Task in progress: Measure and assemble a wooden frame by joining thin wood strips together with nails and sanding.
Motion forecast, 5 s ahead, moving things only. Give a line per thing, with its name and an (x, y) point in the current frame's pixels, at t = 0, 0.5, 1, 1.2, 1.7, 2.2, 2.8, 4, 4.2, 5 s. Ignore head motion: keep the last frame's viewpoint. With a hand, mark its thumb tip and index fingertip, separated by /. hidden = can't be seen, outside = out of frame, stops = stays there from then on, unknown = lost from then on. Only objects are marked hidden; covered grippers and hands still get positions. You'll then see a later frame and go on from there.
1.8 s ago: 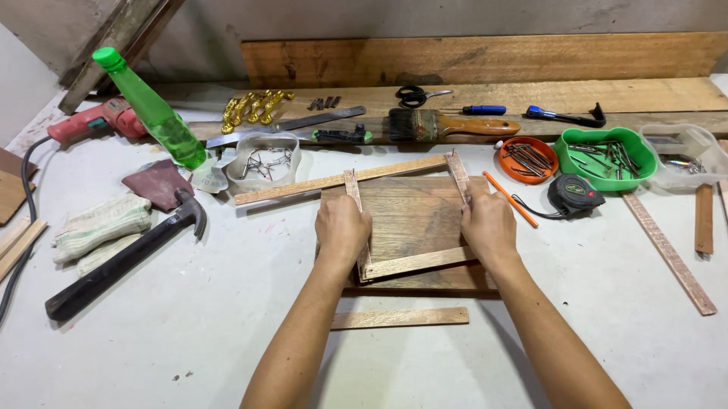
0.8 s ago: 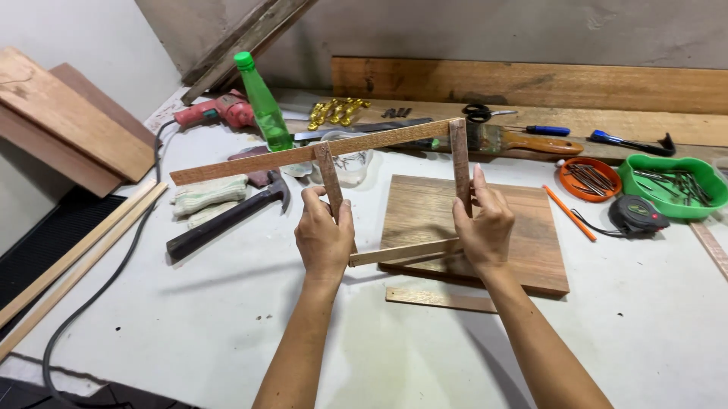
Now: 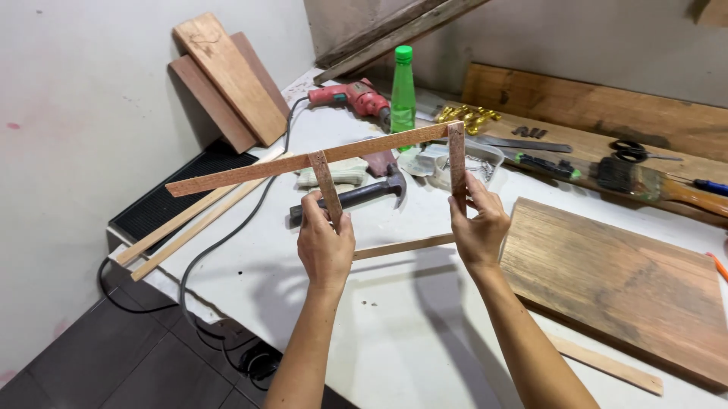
wooden strip frame: (326, 187) (183, 175) (73, 157) (52, 145) (16, 122) (19, 124) (39, 120) (128, 139) (128, 139) hidden
left hand: (346, 215)/(322, 196) (263, 212)/(236, 197) (173, 206)/(142, 195) (150, 197)/(121, 188) (118, 182)/(92, 176) (120, 187)/(94, 180) (133, 184)/(90, 175) (340, 201)/(336, 179) (365, 214)/(362, 193) (539, 283)/(547, 256)
right hand: (451, 199)/(466, 171) (364, 181)/(367, 151) (265, 168)/(266, 139) (243, 158)/(240, 129) (199, 140)/(192, 112) (194, 142)/(184, 116) (203, 142)/(195, 116) (353, 208)/(341, 178) (377, 222)/(367, 190) (546, 291)/(551, 256)

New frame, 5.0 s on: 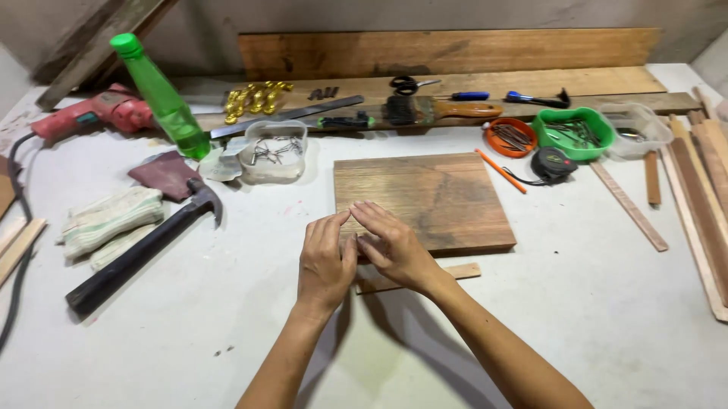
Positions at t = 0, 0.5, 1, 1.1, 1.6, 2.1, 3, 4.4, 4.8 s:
pile of wood strips: (703, 199) (703, 199) (703, 199) (703, 199) outside outside outside outside outside
long pale wood strip: hidden hidden hidden hidden outside outside outside (715, 218) (715, 218)
left hand: (351, 239)/(346, 211) (512, 228)/(519, 204) (667, 251)/(691, 227) (690, 256)/(716, 233) outside outside outside (702, 218)/(713, 210) (714, 260)/outside
right hand: (362, 241)/(352, 208) (517, 233)/(519, 201) (674, 258)/(682, 228) (697, 264)/(704, 238) outside outside outside outside outside

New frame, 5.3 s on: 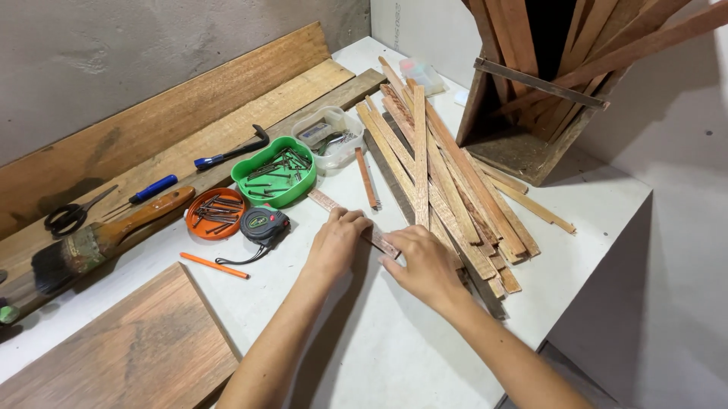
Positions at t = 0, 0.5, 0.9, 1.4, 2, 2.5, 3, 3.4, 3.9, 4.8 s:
short thin wood strip: (362, 228) (366, 232) (299, 286) (214, 365) outside outside outside outside outside outside
left hand: (354, 237)/(367, 222) (369, 238)/(380, 233) (316, 287)/(320, 278) (231, 371)/(232, 355) outside outside outside outside outside outside
right hand: (384, 260)/(387, 236) (409, 251)/(401, 231) (345, 292)/(333, 268) (258, 362)/(244, 339) outside outside outside outside outside outside

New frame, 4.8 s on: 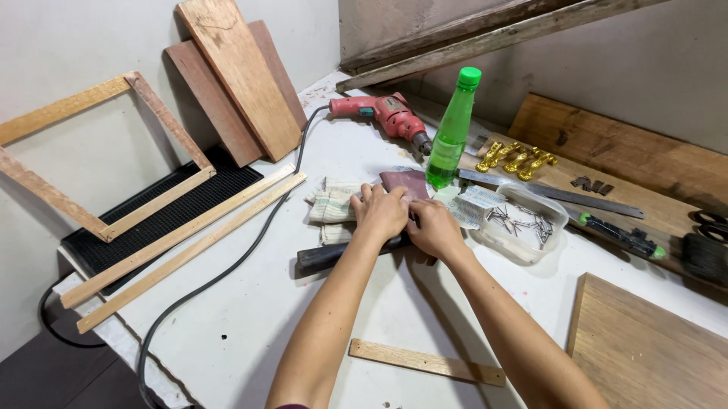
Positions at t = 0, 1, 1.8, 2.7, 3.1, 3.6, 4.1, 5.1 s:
short thin wood strip: (427, 362) (439, 362) (421, 348) (411, 341) (409, 341) (400, 342) (405, 344) (392, 346)
folded maroon sandpaper: (404, 189) (415, 313) (379, 331) (426, 332) (348, 327) (356, 333) (387, 334) (342, 338)
left hand: (405, 202)/(403, 190) (400, 322)/(410, 299) (401, 366)/(387, 338) (438, 380)/(438, 352) (351, 370)/(351, 344) (363, 377)/(364, 357) (393, 376)/(393, 359) (349, 380)/(346, 365)
right hand: (408, 222)/(406, 207) (451, 384)/(460, 356) (468, 383)/(463, 368) (470, 379)/(459, 363) (461, 374)/(453, 359) (446, 371)/(438, 357) (446, 374)/(438, 358) (446, 371)/(432, 363)

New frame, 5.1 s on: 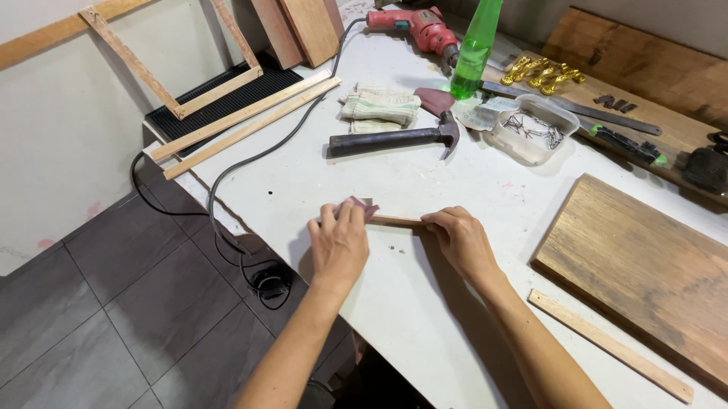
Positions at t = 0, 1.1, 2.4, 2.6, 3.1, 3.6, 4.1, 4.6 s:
short thin wood strip: (396, 220) (391, 225) (400, 228) (398, 227) (394, 227) (390, 228) (370, 196) (374, 199)
folded maroon sandpaper: (356, 212) (408, 222) (376, 216) (397, 224) (397, 224) (335, 213) (387, 191) (353, 184)
left hand: (357, 224)/(356, 214) (414, 234)/(413, 226) (370, 228)/(375, 222) (390, 235)/(395, 231) (390, 234)/(395, 231) (330, 226)/(330, 222) (378, 207)/(385, 193) (343, 197)/(352, 185)
right hand: (434, 226)/(424, 220) (439, 245)/(423, 232) (425, 237)/(425, 233) (426, 235)/(425, 232) (424, 239)/(426, 235) (429, 234)/(423, 215) (411, 209)/(401, 199) (407, 207)/(396, 192)

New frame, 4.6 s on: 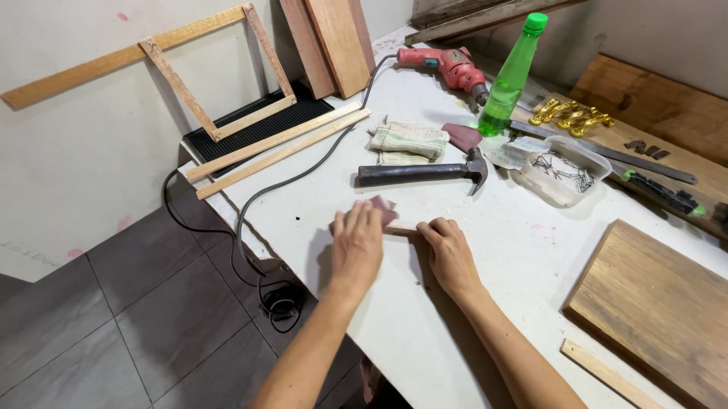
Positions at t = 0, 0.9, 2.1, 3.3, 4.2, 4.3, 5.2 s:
short thin wood strip: (396, 231) (397, 227) (450, 233) (466, 241) (471, 242) (475, 241) (479, 241)
folded maroon sandpaper: (377, 214) (373, 217) (442, 218) (468, 238) (514, 246) (534, 251) (481, 242)
left hand: (365, 227)/(375, 214) (369, 225)/(372, 217) (432, 233)/(438, 221) (423, 241)/(426, 239) (430, 242)/(434, 246) (427, 244)/(431, 249) (434, 243)/(439, 243)
right hand: (430, 241)/(420, 225) (431, 235)/(420, 222) (484, 247)/(465, 228) (441, 254)/(445, 232) (488, 257)/(489, 236) (507, 257)/(509, 238) (455, 255)/(462, 234)

